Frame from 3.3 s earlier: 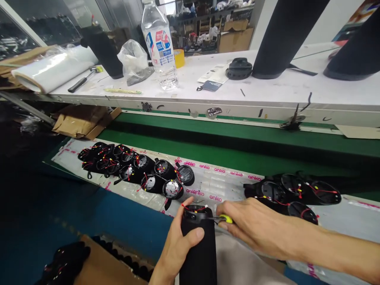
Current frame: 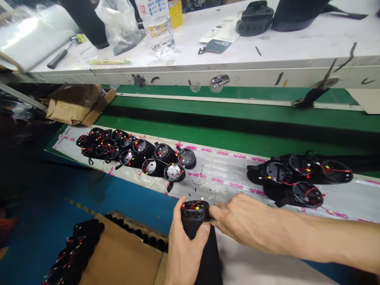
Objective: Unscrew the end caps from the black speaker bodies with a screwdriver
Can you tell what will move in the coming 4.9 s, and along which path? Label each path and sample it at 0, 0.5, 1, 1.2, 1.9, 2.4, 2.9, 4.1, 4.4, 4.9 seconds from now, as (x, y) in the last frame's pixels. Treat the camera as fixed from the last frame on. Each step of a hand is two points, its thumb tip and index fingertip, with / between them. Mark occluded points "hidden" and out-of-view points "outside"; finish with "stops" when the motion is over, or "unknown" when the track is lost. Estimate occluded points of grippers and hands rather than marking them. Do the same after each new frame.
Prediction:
yellow and black hand tool: (214, 220) (210, 217) (211, 203) (211, 198) (212, 211) (213, 222) (208, 220) stops
left hand: (201, 219)/(183, 197) (199, 217)/(184, 198) (185, 215)/(181, 195) (182, 220)/(191, 201) (186, 222)/(185, 199) (197, 229)/(185, 201) (198, 223)/(178, 200) (195, 223)/(175, 204) (194, 225)/(175, 204) (198, 228)/(180, 202)
right hand: (224, 218)/(222, 224) (216, 220)/(219, 223) (201, 211)/(199, 205) (203, 210)/(207, 210) unknown

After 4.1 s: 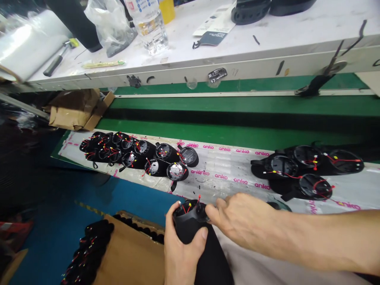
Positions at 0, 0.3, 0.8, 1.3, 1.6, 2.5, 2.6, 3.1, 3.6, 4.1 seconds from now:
black cylindrical speaker body: (202, 242) (202, 242) (204, 242) (205, 240) (204, 239) (203, 240) (205, 238) (198, 232) (203, 204) (188, 194)
yellow and black hand tool: (209, 221) (208, 220) (211, 221) (212, 219) (212, 217) (215, 217) (214, 214) (225, 172) (223, 169) (239, 183)
left hand: (200, 223)/(179, 204) (199, 224)/(179, 204) (203, 228)/(184, 202) (202, 226)/(188, 198) (202, 224)/(187, 197) (208, 223)/(188, 198) (205, 223)/(188, 196) (180, 214)/(181, 194) (207, 210)/(198, 187) (190, 196)/(179, 185)
right hand: (230, 219)/(218, 224) (229, 219)/(221, 225) (221, 217)/(217, 222) (212, 221)/(216, 219) (213, 217)/(218, 216) (220, 215)/(222, 218) (215, 216)/(219, 214) (224, 175)/(222, 175) (221, 173)/(222, 168) (190, 169)/(172, 154)

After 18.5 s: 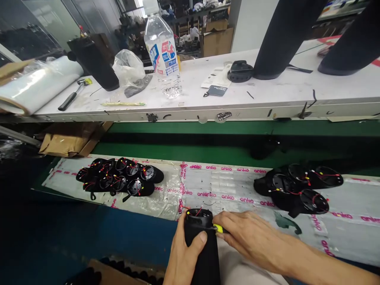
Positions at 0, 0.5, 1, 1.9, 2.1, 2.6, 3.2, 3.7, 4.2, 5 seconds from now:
black cylindrical speaker body: (202, 247) (202, 249) (201, 251) (203, 250) (203, 252) (202, 253) stops
left hand: (200, 229)/(186, 210) (203, 232)/(188, 209) (203, 233)/(188, 210) (208, 230)/(191, 209) (207, 231)/(190, 209) (201, 228)/(188, 209) (199, 227)/(190, 207) (200, 227)/(189, 209) (201, 227)/(188, 208) (204, 229)/(187, 210)
right hand: (221, 233)/(217, 231) (229, 232)/(221, 233) (235, 233)/(222, 235) (236, 230)/(226, 231) (236, 232)/(227, 234) (213, 226)/(215, 222) (212, 228)/(216, 228) (213, 227)/(217, 228) (216, 224)/(217, 227) (218, 226)/(219, 228)

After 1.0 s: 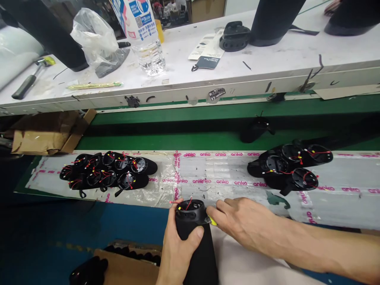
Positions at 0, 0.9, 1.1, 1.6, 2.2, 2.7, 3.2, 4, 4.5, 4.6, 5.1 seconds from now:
yellow and black hand tool: (212, 221) (212, 218) (212, 218) (210, 214) (208, 215) (209, 216) (211, 217) (214, 215) (213, 203) (207, 206) (210, 197)
left hand: (197, 223)/(181, 201) (202, 220)/(184, 199) (202, 220)/(184, 199) (196, 219)/(182, 200) (193, 218)/(183, 198) (194, 218)/(183, 200) (195, 218)/(182, 199) (198, 219)/(181, 200) (189, 217)/(181, 197) (183, 216)/(179, 197) (179, 223)/(186, 197)
right hand: (230, 219)/(217, 222) (230, 216)/(221, 218) (231, 217)/(222, 220) (207, 214)/(210, 210) (207, 217)/(211, 216) (207, 216)/(212, 216) (211, 212)/(212, 214) (213, 214)/(214, 216) (206, 209)/(198, 195) (200, 214)/(193, 201) (200, 203)/(201, 206)

